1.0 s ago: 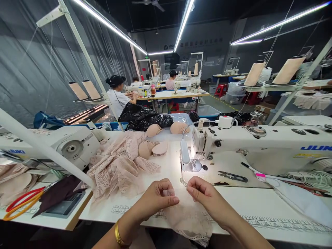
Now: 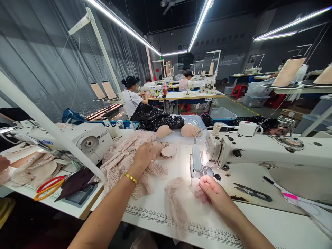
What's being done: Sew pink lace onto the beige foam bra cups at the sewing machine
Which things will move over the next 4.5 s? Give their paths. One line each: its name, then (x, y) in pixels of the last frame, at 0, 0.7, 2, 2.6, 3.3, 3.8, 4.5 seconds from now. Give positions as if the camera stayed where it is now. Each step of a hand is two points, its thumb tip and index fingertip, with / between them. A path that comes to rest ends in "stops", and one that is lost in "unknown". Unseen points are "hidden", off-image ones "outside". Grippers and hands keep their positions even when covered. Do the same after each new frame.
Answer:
pink lace piece: (182, 199) (182, 212) (192, 190) (204, 183) (204, 183) (204, 182) (202, 177)
beige foam bra cup: (170, 150) (175, 193) (198, 182) (204, 180) (204, 179) (203, 176) (201, 173)
left hand: (151, 149)/(153, 146) (187, 182)/(191, 182) (187, 186)/(187, 189) (196, 184)/(196, 187) (198, 185)/(199, 188) (201, 179)/(201, 180) (200, 173)/(199, 174)
right hand: (199, 179)/(200, 189) (196, 182)/(195, 184) (208, 186)/(201, 191) (215, 188)/(207, 193) (216, 189)/(205, 190) (215, 181)/(208, 182) (215, 181)/(209, 183)

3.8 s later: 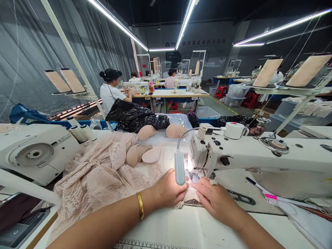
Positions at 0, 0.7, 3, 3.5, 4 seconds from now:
pink lace piece: (189, 192) (187, 186) (176, 241) (177, 236) (188, 230)
beige foam bra cup: (188, 187) (186, 182) (181, 244) (180, 240) (186, 196)
left hand: (186, 189)/(186, 190) (185, 182)/(184, 182) (166, 215)/(173, 212) (174, 212)/(182, 209) (180, 232)/(173, 229)

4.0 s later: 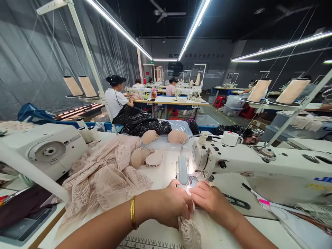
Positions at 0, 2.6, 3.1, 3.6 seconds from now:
pink lace piece: (189, 228) (193, 204) (197, 201) (197, 194)
beige foam bra cup: (188, 197) (186, 195) (191, 194) (194, 190)
right hand: (198, 194)/(193, 204) (203, 201)/(198, 207) (205, 192)/(198, 194) (204, 185)/(198, 187)

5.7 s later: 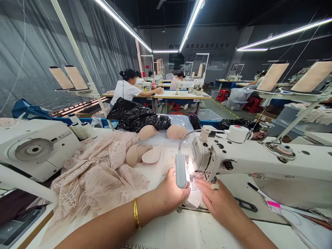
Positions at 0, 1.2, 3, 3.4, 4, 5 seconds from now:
pink lace piece: (194, 195) (195, 196) (178, 165) (178, 165) (178, 165) hidden
beige foam bra cup: (192, 192) (193, 192) (178, 165) (178, 165) (178, 165) hidden
pink lace piece: hidden hidden hidden (143, 221) outside outside
right hand: (207, 190)/(194, 183) (207, 187)/(202, 191) (203, 194)/(197, 191) (194, 217)/(186, 213) (156, 231)/(148, 230) (177, 215)/(183, 227)

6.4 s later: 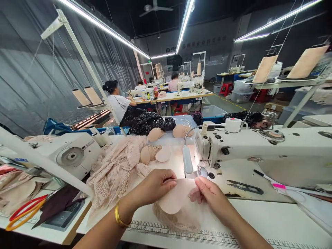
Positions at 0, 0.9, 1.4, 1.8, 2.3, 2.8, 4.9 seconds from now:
pink lace piece: (183, 214) (185, 184) (170, 171) (170, 172) (170, 171) (175, 163) (170, 190)
beige foam bra cup: (174, 197) (188, 185) (196, 180) (196, 181) (196, 181) (196, 176) (174, 200)
left hand: (175, 180)/(174, 185) (179, 186)/(179, 192) (191, 182)/(190, 188) (192, 181)/(189, 188) (192, 180)/(191, 188) (197, 175)/(196, 179) (161, 210)/(165, 201)
right hand: (195, 175)/(194, 191) (198, 186)/(188, 188) (208, 185)/(197, 185) (209, 185)/(197, 182) (208, 183)/(197, 183) (209, 180)/(201, 182) (189, 192)/(187, 183)

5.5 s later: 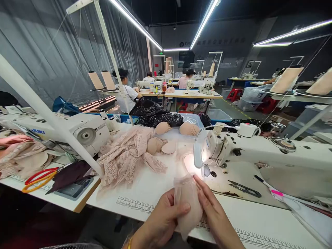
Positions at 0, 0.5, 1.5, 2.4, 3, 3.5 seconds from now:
pink lace piece: (190, 163) (183, 149) (183, 146) stops
beige foam bra cup: (190, 163) (183, 149) (183, 146) stops
pink lace piece: (188, 204) (170, 200) (199, 197) (206, 196) (206, 200) (213, 198)
beige foam bra cup: (189, 207) (172, 204) (200, 198) (208, 198) (203, 183) (207, 184)
left hand: (191, 206)/(195, 195) (171, 190)/(173, 176) unknown
right hand: (200, 192)/(192, 180) (184, 170)/(176, 162) (209, 200)/(212, 181) (211, 203)/(217, 183) (207, 176)/(202, 185) (213, 177)/(206, 178)

